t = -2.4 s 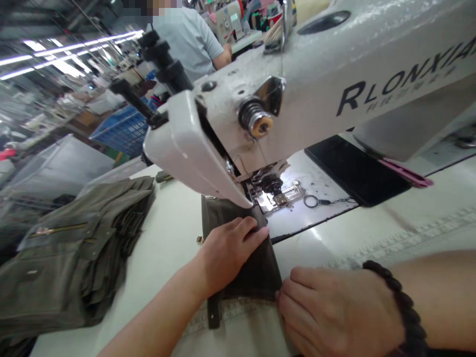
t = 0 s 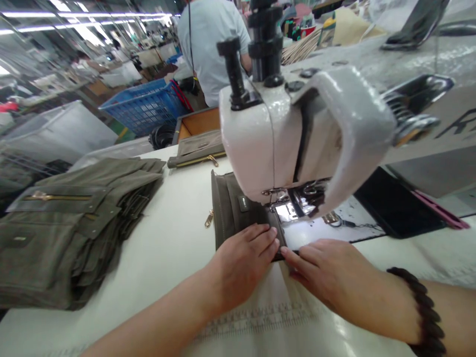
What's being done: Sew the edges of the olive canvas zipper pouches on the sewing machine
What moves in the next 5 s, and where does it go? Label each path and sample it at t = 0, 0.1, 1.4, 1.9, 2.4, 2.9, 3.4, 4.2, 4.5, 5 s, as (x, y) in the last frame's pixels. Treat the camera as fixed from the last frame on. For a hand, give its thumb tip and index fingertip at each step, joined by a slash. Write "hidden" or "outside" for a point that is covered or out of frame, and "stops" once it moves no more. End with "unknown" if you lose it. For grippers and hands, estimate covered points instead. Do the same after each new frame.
olive canvas zipper pouch: (244, 218) (244, 215) (233, 188) (232, 187) (218, 222) (234, 260) (243, 261) (245, 255) (248, 246) (242, 250)
left hand: (271, 257)/(279, 244) (269, 249)/(277, 237) (264, 210)/(270, 203) (264, 212)/(269, 207) (267, 248)/(265, 247) (288, 288)/(281, 266) (296, 294)/(282, 239) (302, 286)/(282, 236) (240, 232)/(241, 226) (206, 226)/(209, 226)
right hand: (294, 269)/(282, 254) (291, 261)/(281, 246) (285, 249)/(277, 228) (284, 248)/(277, 228) (291, 249)/(284, 241) (297, 258)/(281, 247) (297, 259)/(287, 251) (307, 252)/(288, 249) (313, 242)/(281, 238) unknown

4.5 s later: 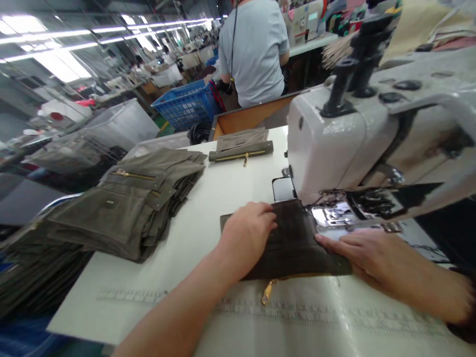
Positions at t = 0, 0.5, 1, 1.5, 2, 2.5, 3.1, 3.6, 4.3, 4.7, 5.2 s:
olive canvas zipper pouch: (281, 241) (275, 243) (278, 243) (270, 242) (271, 241) (270, 239) (267, 238) (265, 222) (265, 216) (263, 213) (265, 210)
left hand: (276, 226)/(275, 221) (243, 216)/(245, 216) (242, 213)/(245, 214) (316, 273)/(327, 251) (313, 281)/(325, 257) (323, 273)/(329, 256) (317, 275)/(327, 258) (310, 247)/(318, 235) (305, 236)/(317, 226) (303, 226)/(315, 224) (302, 233)/(312, 231)

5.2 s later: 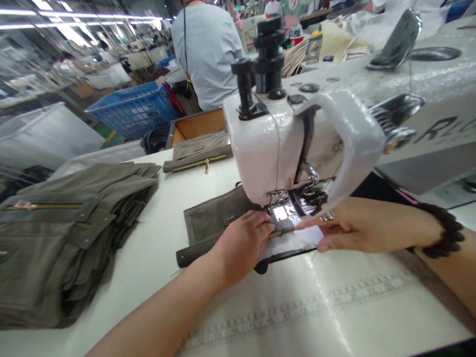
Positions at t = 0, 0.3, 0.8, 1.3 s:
right hand: (312, 243)/(319, 246) (294, 233)/(287, 224) (299, 226)/(285, 223) (298, 233)/(286, 232)

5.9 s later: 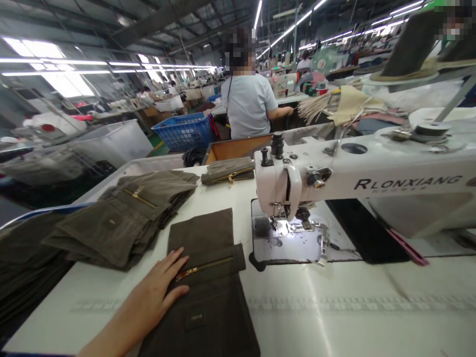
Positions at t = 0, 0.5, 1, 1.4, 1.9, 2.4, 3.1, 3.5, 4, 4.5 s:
olive canvas zipper pouch: (205, 283) (205, 279) (205, 298) (200, 355) outside outside outside (232, 332) stops
left hand: (186, 283)/(189, 257) (214, 276)/(218, 252) (213, 277)/(217, 266) (198, 333)/(221, 316) (255, 298)/(253, 290) (258, 288)/(257, 286) (255, 277)/(254, 278) (253, 265)/(250, 268) stops

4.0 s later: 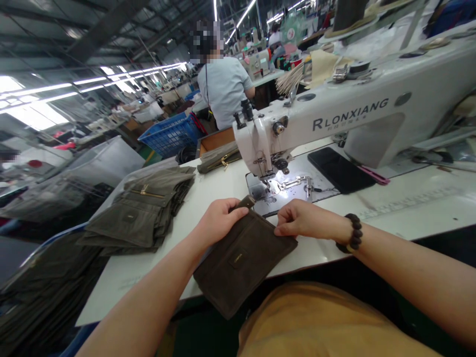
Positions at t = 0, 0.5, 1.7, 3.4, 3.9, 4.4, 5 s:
olive canvas zipper pouch: (242, 255) (242, 254) (247, 206) (248, 209) (248, 206) (247, 203) (242, 198)
left hand: (249, 209)/(247, 217) (249, 208)/(247, 217) (261, 180)/(265, 175) (261, 180)/(267, 178) (258, 180)/(265, 180) (254, 175)/(262, 174) (271, 204)/(272, 208)
right hand: (276, 233)/(287, 236) (277, 235)/(274, 223) (275, 200)/(275, 205) (278, 208)/(271, 208) (277, 204)/(271, 205) (277, 199)/(268, 198) (295, 199)/(297, 194)

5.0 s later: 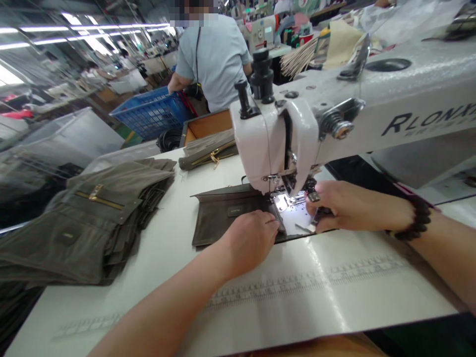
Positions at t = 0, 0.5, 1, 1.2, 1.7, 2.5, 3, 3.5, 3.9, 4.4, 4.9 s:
olive canvas zipper pouch: (237, 216) (237, 215) (236, 216) (237, 215) (238, 217) (237, 217) (233, 201) (230, 191) (230, 191) (277, 272) (274, 275)
left hand: (278, 231)/(278, 233) (272, 227)/(279, 225) (281, 236)/(284, 232) (282, 236)/(285, 232) (283, 241)/(286, 233) (279, 245)/(285, 237) (272, 226)/(277, 219) (267, 206)/(270, 205) (267, 205)/(270, 204) (268, 241)/(273, 220) (274, 247)/(280, 224)
right hand: (311, 224)/(314, 218) (294, 235)/(290, 231) (293, 240)/(296, 242) (294, 240)/(298, 242) (297, 243)/(299, 242) (296, 238)/(297, 238) (295, 227)/(282, 219) (296, 225)/(282, 219) (296, 225)/(284, 219) (294, 238)/(295, 235) (295, 243)/(300, 240)

